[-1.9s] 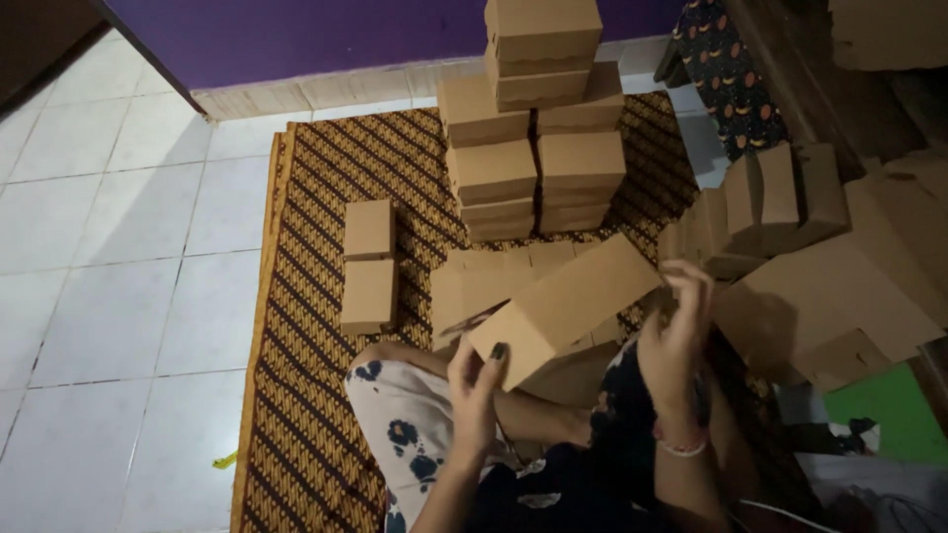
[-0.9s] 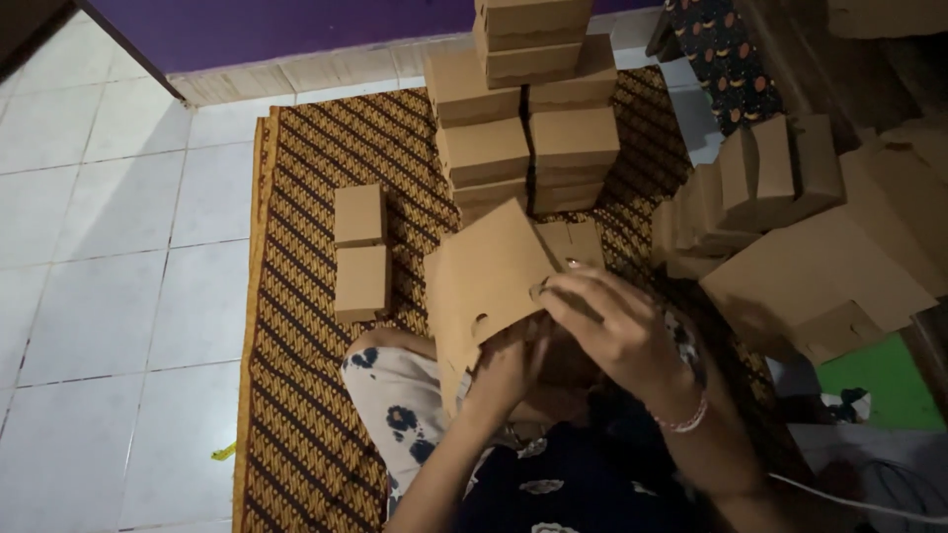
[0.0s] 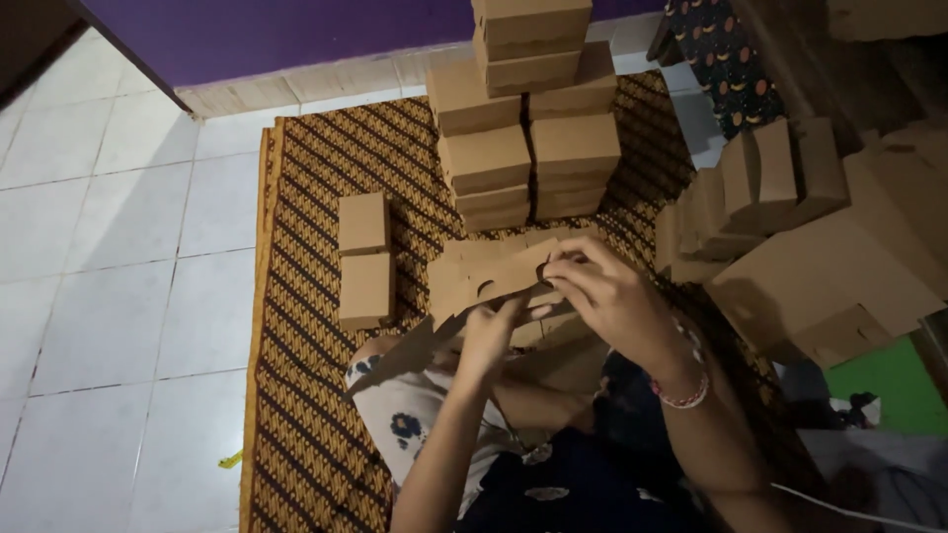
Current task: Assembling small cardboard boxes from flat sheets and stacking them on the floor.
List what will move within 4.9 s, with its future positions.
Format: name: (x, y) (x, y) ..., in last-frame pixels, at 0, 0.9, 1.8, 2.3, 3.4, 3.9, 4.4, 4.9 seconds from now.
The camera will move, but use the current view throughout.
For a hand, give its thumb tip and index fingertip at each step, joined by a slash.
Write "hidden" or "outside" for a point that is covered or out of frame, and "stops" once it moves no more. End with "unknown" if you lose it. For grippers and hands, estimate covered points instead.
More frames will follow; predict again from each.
left hand: (527, 297)/(527, 302) (549, 298)/(540, 308) (549, 301)/(532, 307) (550, 305)/(506, 266) (528, 291)/(533, 287) (517, 290)/(530, 300) (523, 286)/(523, 281) (498, 277)/(512, 269)
right hand: (554, 276)/(548, 275) (553, 266)/(546, 267) (548, 271)/(547, 271) (550, 274)/(545, 272) (555, 295)/(551, 289) (554, 294)/(547, 291) (562, 285)/(558, 289) (565, 299)/(569, 299)

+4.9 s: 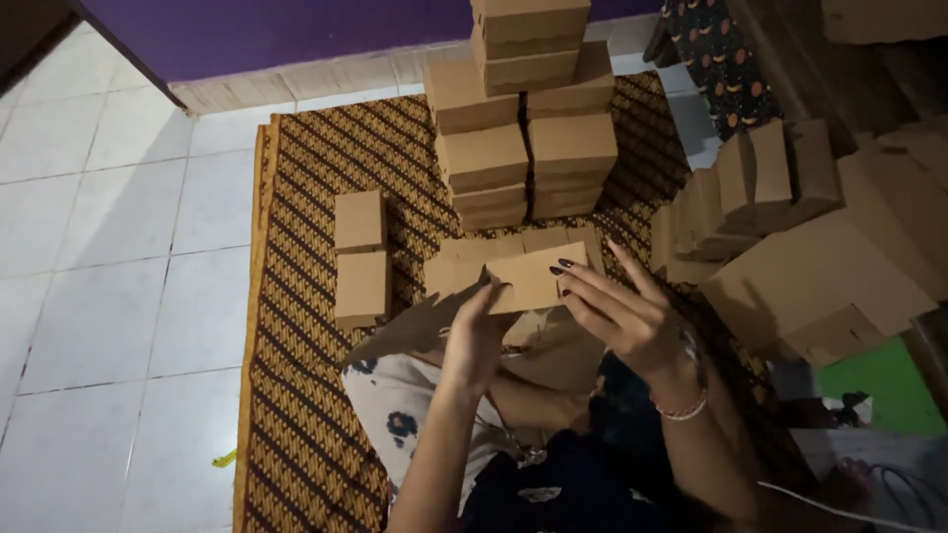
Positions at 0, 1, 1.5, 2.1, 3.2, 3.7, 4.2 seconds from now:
brown cardboard box blank: (492, 289) (494, 290) (494, 292) (520, 281) (533, 290) (533, 287) (518, 309)
left hand: (497, 276)/(511, 268) (504, 285)/(512, 278) (501, 294)/(514, 293) (539, 290)/(542, 278) (503, 291)/(520, 291) (534, 301)/(519, 291) (499, 336)/(518, 316)
right hand: (565, 298)/(569, 298) (576, 292)/(561, 285) (579, 277)/(566, 268) (551, 292)/(548, 288) (593, 278)/(589, 281) (582, 272)/(582, 273) (569, 278)/(570, 279)

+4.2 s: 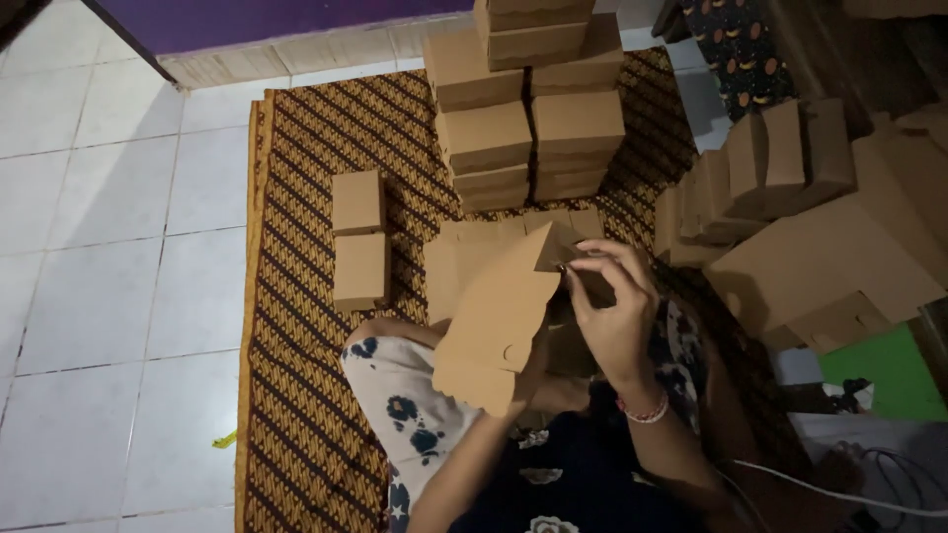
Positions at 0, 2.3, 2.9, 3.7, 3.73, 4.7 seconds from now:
brown cardboard box blank: (515, 296) (504, 259) (499, 276) (540, 292) (540, 292) (538, 283)
left hand: (497, 323)/(516, 303) (536, 265)/(519, 259) (555, 281)/(534, 282) (539, 280)/(540, 276) (532, 276)/(534, 277) (519, 270)/(520, 268)
right hand: (568, 266)/(569, 267) (573, 289)/(562, 278) (526, 305)/(518, 289) (582, 260)/(583, 259) stops

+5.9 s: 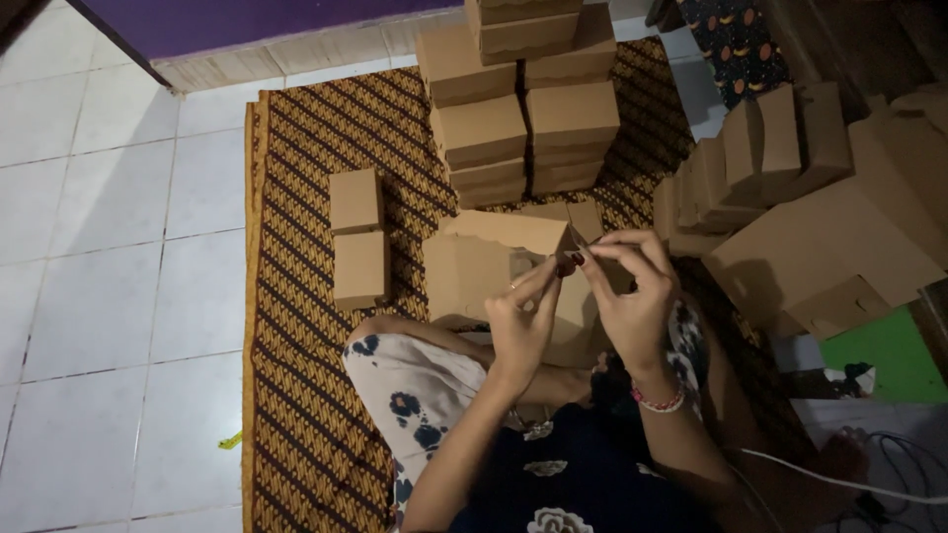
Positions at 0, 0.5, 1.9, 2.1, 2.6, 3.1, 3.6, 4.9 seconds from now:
brown cardboard box blank: (541, 259) (536, 253) (562, 261) (572, 257) (579, 237) (541, 265) (537, 289) (542, 322)
left hand: (558, 275)/(557, 253) (550, 274)/(542, 248) (552, 312)/(561, 284) (501, 297)/(498, 280) (482, 275)/(474, 245) (463, 263)/(479, 238) (491, 279)/(506, 264) (512, 288)/(515, 271)
right hand: (582, 248)/(587, 251) (571, 258)/(570, 255) (657, 249)/(666, 240) (691, 243)/(697, 247) (705, 248)/(712, 250) (618, 265)/(654, 222) (560, 257)/(541, 224) (539, 283)/(542, 274)

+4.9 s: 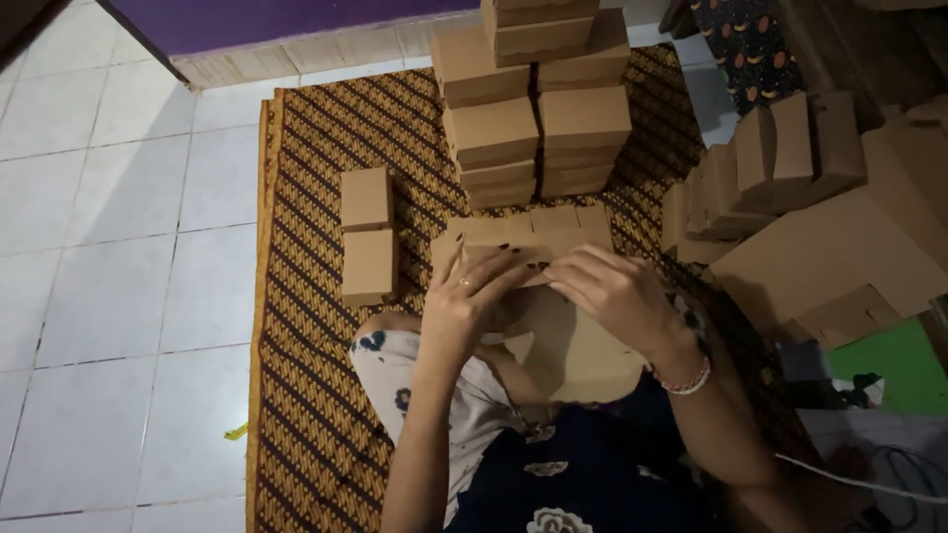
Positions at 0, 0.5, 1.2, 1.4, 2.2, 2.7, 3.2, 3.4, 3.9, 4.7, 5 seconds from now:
brown cardboard box blank: (551, 318) (555, 316) (560, 308) (556, 309) (560, 284) (543, 273) (541, 278) (542, 279) (542, 276) (539, 268) (539, 268)
left hand: (522, 284)/(526, 267) (611, 315)/(592, 315) (690, 459)/(680, 450) unknown
right hand: (549, 280)/(552, 271) (567, 284)/(562, 281) (564, 279)/(574, 280) (555, 283)/(562, 283) (576, 238)/(582, 241) (560, 239)/(567, 239) (563, 247)/(568, 248) (563, 246)/(566, 248) (558, 250)/(562, 251) (562, 251)/(572, 225) (556, 243)/(571, 203)

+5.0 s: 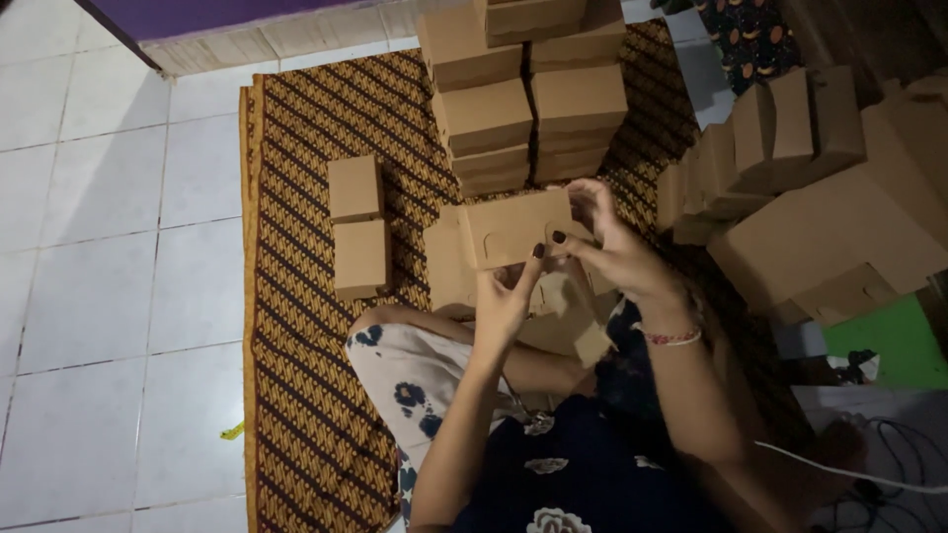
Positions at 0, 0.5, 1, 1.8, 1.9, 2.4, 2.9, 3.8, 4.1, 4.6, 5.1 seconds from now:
brown cardboard box blank: (533, 259) (464, 238) (472, 246) (491, 259) (505, 263) (526, 249) (516, 262) (509, 274) stops
left hand: (544, 252)/(542, 244) (478, 234)/(476, 234) (467, 225)/(497, 267) (480, 252)/(480, 255) (496, 254)/(477, 255) (535, 262)/(534, 262) (541, 260)/(549, 262) (530, 250)/(543, 247) (529, 251)/(542, 251) (527, 247)/(532, 246) (523, 250)/(520, 242)
right hand: (550, 233)/(564, 191) (575, 230)/(567, 202) (553, 276)/(551, 248) (547, 255)/(552, 258) (546, 247)/(552, 255) (556, 227)/(569, 239) (543, 227)/(559, 227) (535, 237)/(546, 229) (534, 238)/(541, 227) (534, 234)/(540, 224) (534, 231)/(534, 221)

